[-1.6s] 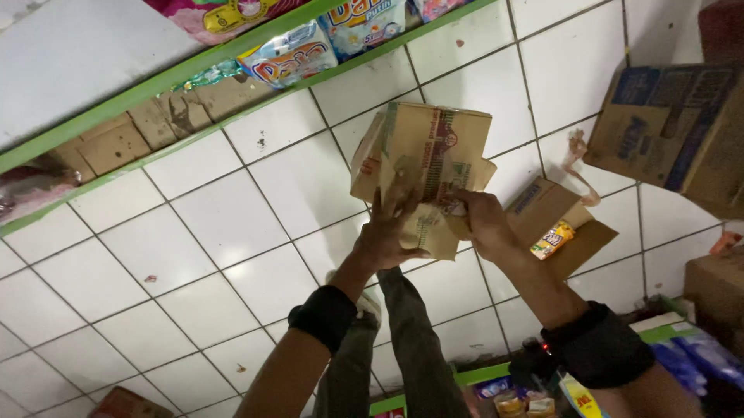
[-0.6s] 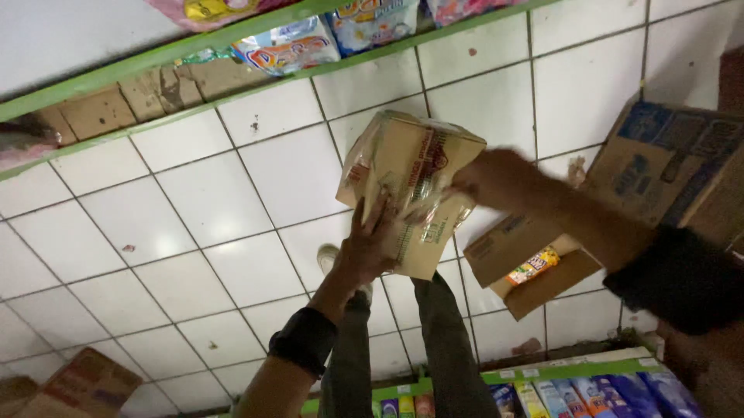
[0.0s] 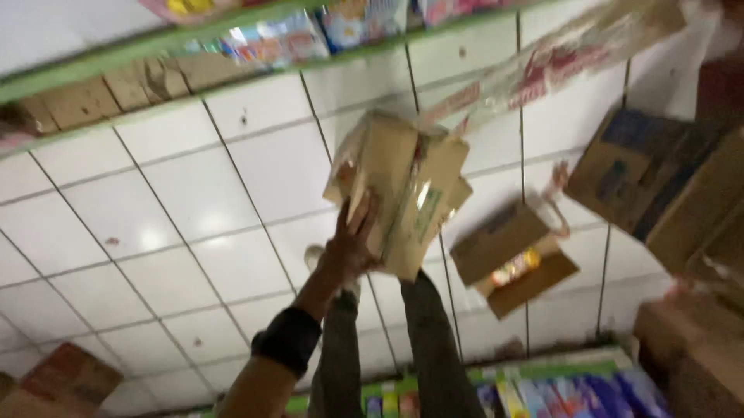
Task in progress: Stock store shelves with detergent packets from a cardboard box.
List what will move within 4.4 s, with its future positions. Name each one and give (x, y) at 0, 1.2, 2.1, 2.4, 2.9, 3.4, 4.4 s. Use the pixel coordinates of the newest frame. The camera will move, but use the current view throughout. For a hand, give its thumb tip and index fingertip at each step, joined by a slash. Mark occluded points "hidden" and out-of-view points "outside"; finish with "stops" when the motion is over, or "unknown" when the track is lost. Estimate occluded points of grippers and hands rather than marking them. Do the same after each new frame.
brown cardboard box of green pouches: (402, 195) (409, 187) (405, 194) (403, 201) (405, 203) (404, 206) (403, 217)
strip of printed packing tape: (552, 67) (434, 123) stops
left hand: (381, 266)/(374, 196) (391, 251)/(375, 194) (401, 241)/(381, 176) (390, 237)/(373, 170) (394, 240)/(376, 171) (401, 221)/(372, 170) (343, 207)/(351, 180)
right hand: (482, 164)/(482, 139) (398, 204)/(452, 163) (404, 211)/(438, 169) (396, 230)/(446, 176) (402, 208)/(449, 178) (405, 210)/(446, 176) (474, 227)/(470, 210)

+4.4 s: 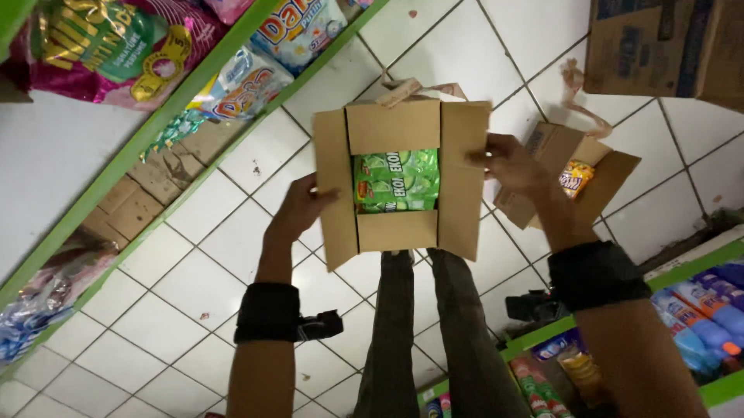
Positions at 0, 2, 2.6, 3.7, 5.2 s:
stack of green Ekonomi detergent pouches: (395, 181) hidden outside hidden hidden
left hand: (341, 196)/(339, 171) outside outside unknown

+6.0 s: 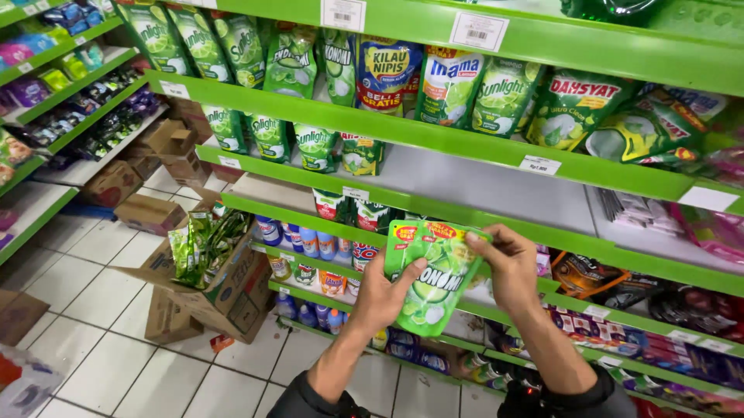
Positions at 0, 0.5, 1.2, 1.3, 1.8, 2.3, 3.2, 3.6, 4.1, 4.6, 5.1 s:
stack of green Ekonomi detergent pouches: (434, 276) (439, 284) (443, 279) (443, 273) (378, 241) (267, 199) (215, 188) (229, 184) (230, 174) (243, 177) (242, 177)
single green Ekonomi detergent pouch: (291, 62) (291, 62) (291, 62) (291, 62) (291, 62) (291, 62) (291, 63) (297, 63) (273, 52) (291, 59) hidden
left hand: (421, 262)/(419, 249) (424, 274)/(424, 261) (441, 266)/(439, 252) (444, 259)/(443, 248) (366, 226)/(366, 213) (256, 186)/(265, 181) (210, 172)/(228, 169) (224, 166)/(242, 164) (225, 157)/(242, 154) (237, 159)/(255, 158) (236, 158)/(253, 157)
right hand: (471, 242)/(470, 235) (497, 240)/(486, 240) (479, 224)/(470, 243) (484, 217)/(473, 236) (406, 185)/(402, 182) (292, 90)/(298, 77) (285, 74)/(313, 54) (320, 61)/(323, 53) (292, 57)/(293, 35) (296, 67)/(301, 60) (309, 67)/(309, 52)

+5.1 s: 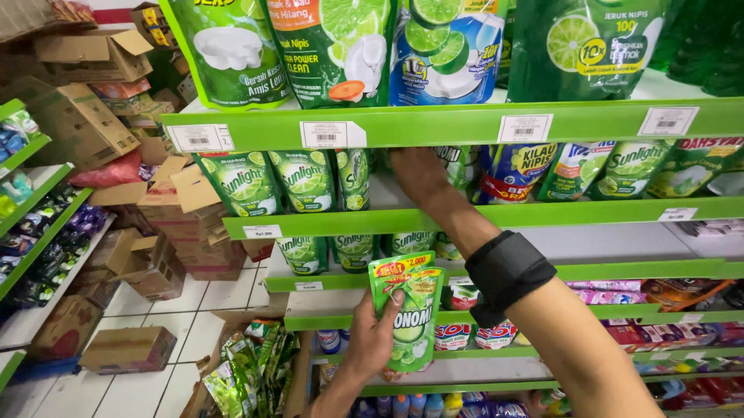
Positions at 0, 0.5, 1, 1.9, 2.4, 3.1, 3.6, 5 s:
stack of green Ekonomi detergent pouches: (407, 312) (399, 312) (394, 314) (385, 298) (403, 246) (417, 217) (416, 173) (395, 159)
left hand: (398, 293)/(403, 282) (391, 293)/(396, 282) (388, 295)/(394, 285) (374, 282)/(382, 272) (389, 230)/(397, 223) (412, 194)/(401, 185) (407, 196)/(393, 174) (413, 173)/(410, 165)
right hand: (402, 162)/(395, 147) (396, 154)/(391, 136) (383, 164)/(384, 155) (417, 187)/(406, 175) (416, 278)/(413, 250) (425, 234)/(423, 220) (421, 172)/(423, 154) (418, 130)/(416, 129)

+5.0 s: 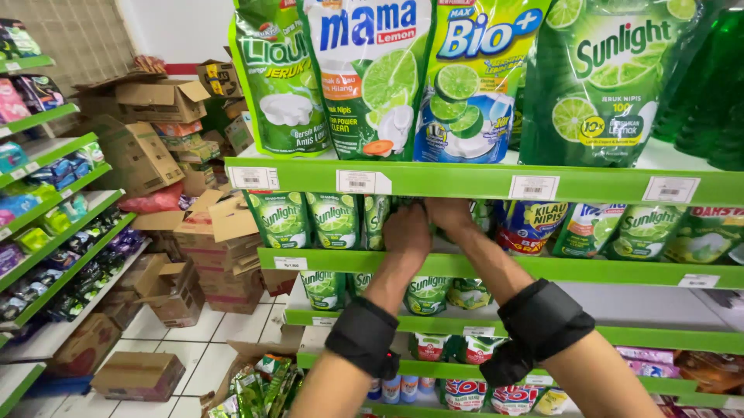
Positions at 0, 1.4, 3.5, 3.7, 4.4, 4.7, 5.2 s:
left hand: (423, 223)/(421, 215) (435, 203)/(428, 181) outside outside unknown

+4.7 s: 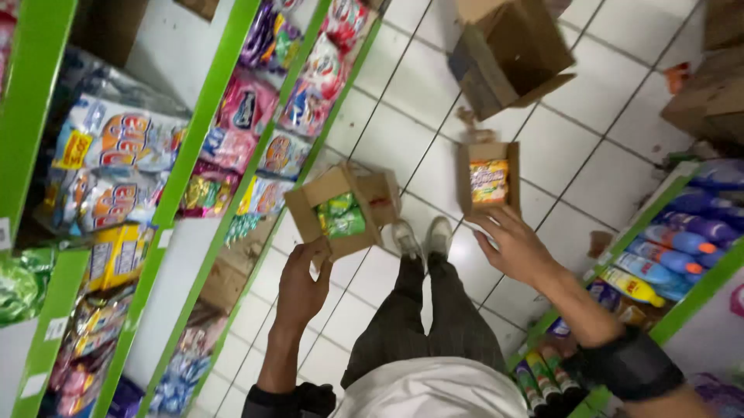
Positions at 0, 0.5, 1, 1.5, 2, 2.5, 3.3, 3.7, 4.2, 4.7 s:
bunch of green Ekonomi detergent pouches: (342, 221) (342, 221) (337, 225) (351, 243) (332, 242) (330, 256) (331, 246) (322, 256) (286, 261) (301, 276)
left hand: (328, 258)/(324, 239) (311, 251)/(309, 245) (336, 240)/(330, 234) (340, 245)/(337, 243) (332, 243)/(330, 237) (331, 260)/(330, 258) (326, 241)/(330, 238) (320, 239)/(325, 237) (291, 267)/(295, 246) (252, 364)/(255, 325)
right hand: (479, 236)/(470, 218) (370, 238)/(365, 227) (341, 232)/(336, 210) (355, 248)/(364, 243) (348, 234)/(351, 226) (339, 212)/(353, 211) (333, 250)/(328, 235) (323, 280)/(310, 265) (317, 277)/(304, 260) (362, 305)/(346, 254)

